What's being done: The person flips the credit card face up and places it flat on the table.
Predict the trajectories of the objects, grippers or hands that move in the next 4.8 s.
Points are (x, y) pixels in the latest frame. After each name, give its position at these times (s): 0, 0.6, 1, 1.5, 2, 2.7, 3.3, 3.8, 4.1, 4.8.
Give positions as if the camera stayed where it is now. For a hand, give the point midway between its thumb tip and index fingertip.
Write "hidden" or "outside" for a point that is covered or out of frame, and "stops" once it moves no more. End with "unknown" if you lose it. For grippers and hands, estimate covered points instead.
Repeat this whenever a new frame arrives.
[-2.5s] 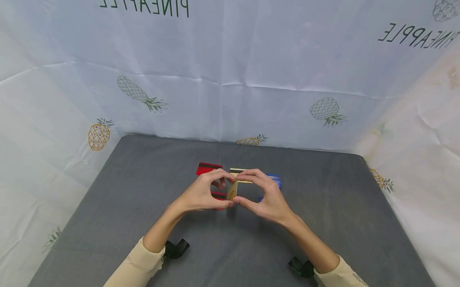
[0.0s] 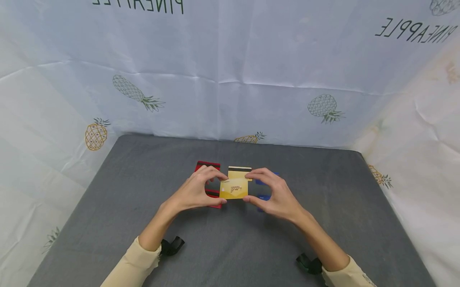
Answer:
gold credit card: (234, 188) (236, 195) (239, 198) (238, 199) (238, 201) (238, 204) (235, 204) (223, 201) stops
left hand: (225, 193) (223, 195) (224, 196) (225, 198) (227, 201) (229, 204) (228, 203) (221, 202) (217, 202) (204, 199)
right hand: (245, 191) (247, 196) (249, 197) (249, 199) (249, 202) (249, 205) (248, 204) (238, 200) (231, 200) (220, 200)

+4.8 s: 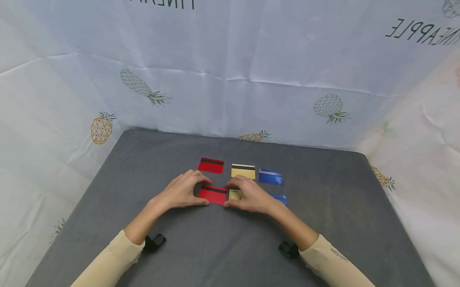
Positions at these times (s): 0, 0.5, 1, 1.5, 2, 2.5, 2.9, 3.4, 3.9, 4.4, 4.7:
red and white credit card: (213, 195) (213, 195) (213, 194) (212, 194) (210, 188) (210, 188) (209, 187) (207, 184) (207, 184) stops
left hand: (208, 196) (201, 193) (201, 196) (200, 195) (196, 189) (198, 188) (198, 187) (198, 185) (199, 184) (201, 183) (203, 183)
right hand: (224, 197) (219, 198) (220, 200) (219, 197) (215, 192) (213, 191) (211, 189) stops

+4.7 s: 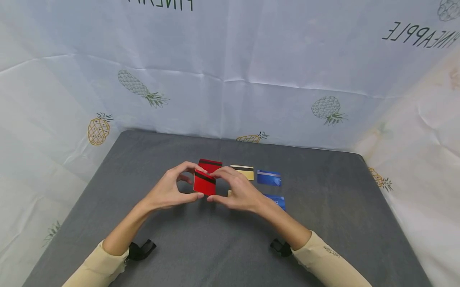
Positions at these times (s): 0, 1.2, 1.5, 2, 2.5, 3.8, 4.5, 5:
left hand: (201, 184) (202, 187) (203, 188) (203, 187) (203, 188) (199, 187) (195, 188) (190, 189)
right hand: (208, 189) (208, 179) (204, 182) (204, 182) (206, 181) (207, 184) stops

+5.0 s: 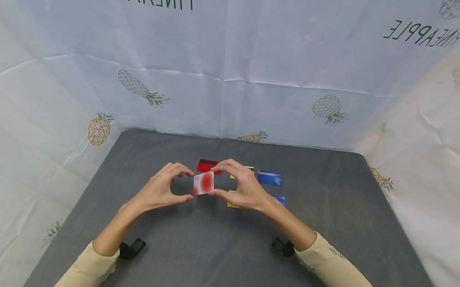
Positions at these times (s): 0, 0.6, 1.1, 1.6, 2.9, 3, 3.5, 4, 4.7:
red and white credit card: (203, 183) (202, 184) (203, 185) (204, 186) (205, 193) stops
right hand: (210, 184) (210, 187) (212, 187) (215, 190) (214, 197) (214, 198) (214, 200) (215, 196) (217, 183)

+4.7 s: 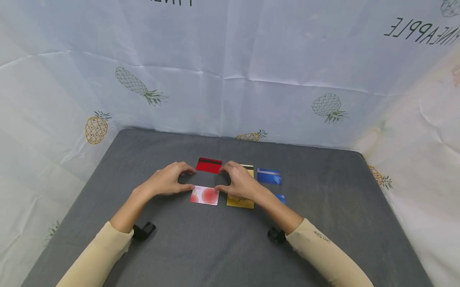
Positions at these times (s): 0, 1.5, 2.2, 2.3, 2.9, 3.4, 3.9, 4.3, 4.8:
left hand: (192, 182) (198, 166) (198, 166) (198, 166) (198, 166) (198, 164) (198, 162) stops
right hand: (216, 182) (216, 169) (217, 168) (217, 168) (217, 166) (218, 165) (214, 165) stops

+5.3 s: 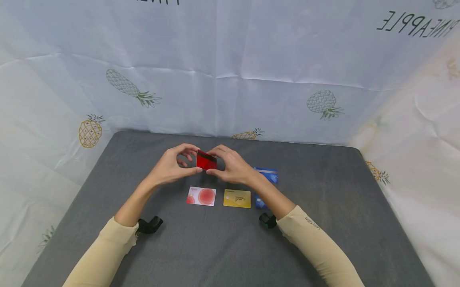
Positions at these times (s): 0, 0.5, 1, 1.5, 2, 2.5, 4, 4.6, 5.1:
right hand: (205, 164) (205, 164) (207, 160) (207, 157) (207, 155) (205, 155) (203, 158) stops

